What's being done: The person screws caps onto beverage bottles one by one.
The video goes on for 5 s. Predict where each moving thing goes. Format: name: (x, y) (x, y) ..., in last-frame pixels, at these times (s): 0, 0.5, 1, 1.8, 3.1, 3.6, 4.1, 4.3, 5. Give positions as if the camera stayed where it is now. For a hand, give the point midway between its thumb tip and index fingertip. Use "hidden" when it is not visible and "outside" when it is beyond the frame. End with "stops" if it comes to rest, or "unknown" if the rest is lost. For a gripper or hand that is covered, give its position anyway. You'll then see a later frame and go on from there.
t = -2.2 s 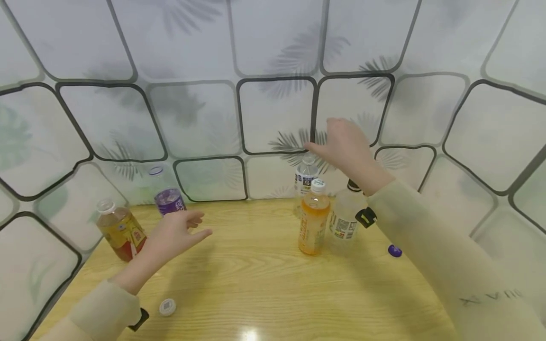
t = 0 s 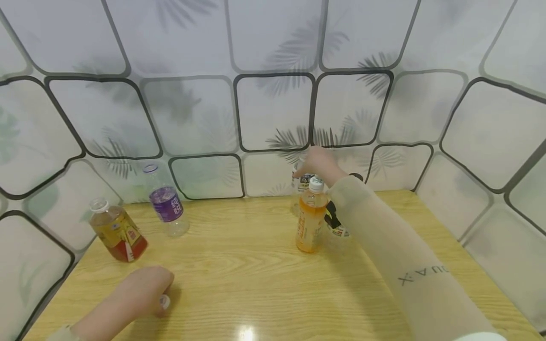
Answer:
clear bottle with white label: (302, 185) (303, 176) (299, 160) (286, 145) (282, 210) (284, 229) (288, 247) (288, 249) (285, 252)
right hand: (302, 166) (302, 163) (299, 146) (291, 130) (285, 197) (287, 216) (291, 233) (290, 236) (285, 239)

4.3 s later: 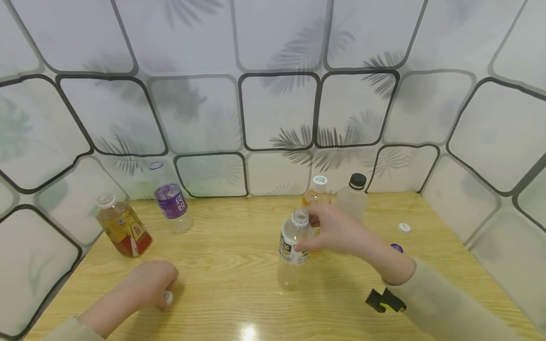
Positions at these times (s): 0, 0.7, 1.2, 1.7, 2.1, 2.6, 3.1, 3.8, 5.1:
white bottle cap with printed code: (168, 297) (168, 297) (168, 297) (168, 298) (168, 298) (168, 297) (180, 292) (230, 234) (285, 207)
left hand: (166, 298) (166, 298) (166, 299) (165, 298) (166, 298) (166, 298) (178, 293) (228, 243) (286, 214)
right hand: (295, 237) (290, 240) (288, 240) (286, 241) (282, 247) (277, 245) stops

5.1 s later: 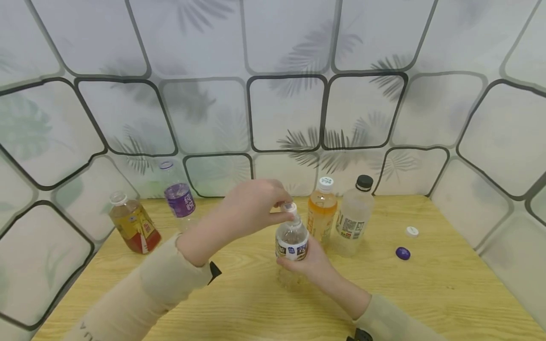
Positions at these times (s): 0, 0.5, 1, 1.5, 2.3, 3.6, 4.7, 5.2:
left hand: (291, 214) (296, 221) (297, 222) (298, 220) (299, 221) (299, 211) (300, 209) (300, 224)

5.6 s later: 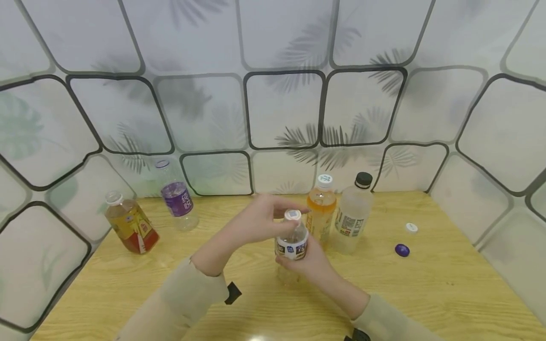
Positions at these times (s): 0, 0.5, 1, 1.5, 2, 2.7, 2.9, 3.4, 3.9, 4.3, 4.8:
left hand: (302, 217) (294, 224) (300, 219) (296, 219) (292, 226) (298, 222) (299, 221) (297, 233) (286, 248) (290, 255) (288, 253)

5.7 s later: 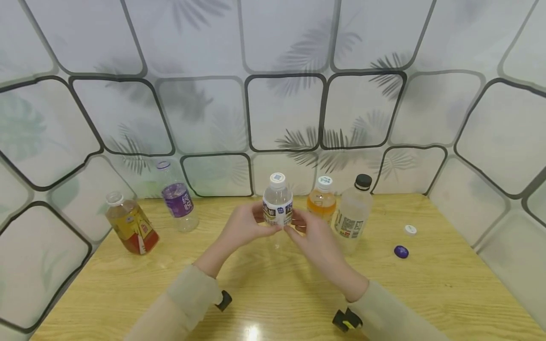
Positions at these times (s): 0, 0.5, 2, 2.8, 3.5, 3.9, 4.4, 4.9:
white bottle cap with printed code: (277, 180) (280, 181) (288, 186) stops
left hand: (280, 218) (283, 219) (287, 221) (278, 223) (250, 232) (230, 239) (194, 243) (164, 251)
right hand: (285, 220) (286, 216) (294, 227) (297, 245) (309, 265) (326, 271) (351, 269) (375, 258)

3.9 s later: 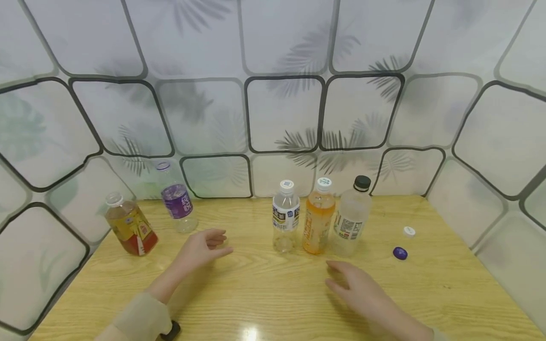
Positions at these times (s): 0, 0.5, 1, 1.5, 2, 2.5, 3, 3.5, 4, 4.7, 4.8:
left hand: (229, 240) (194, 244) (163, 252) (146, 252) (134, 250) (117, 243) (120, 232) (131, 227) (135, 225) stops
right hand: (325, 272) (350, 269) (374, 259) (398, 252) (415, 246) (422, 239) (420, 229) (408, 225) (405, 228) stops

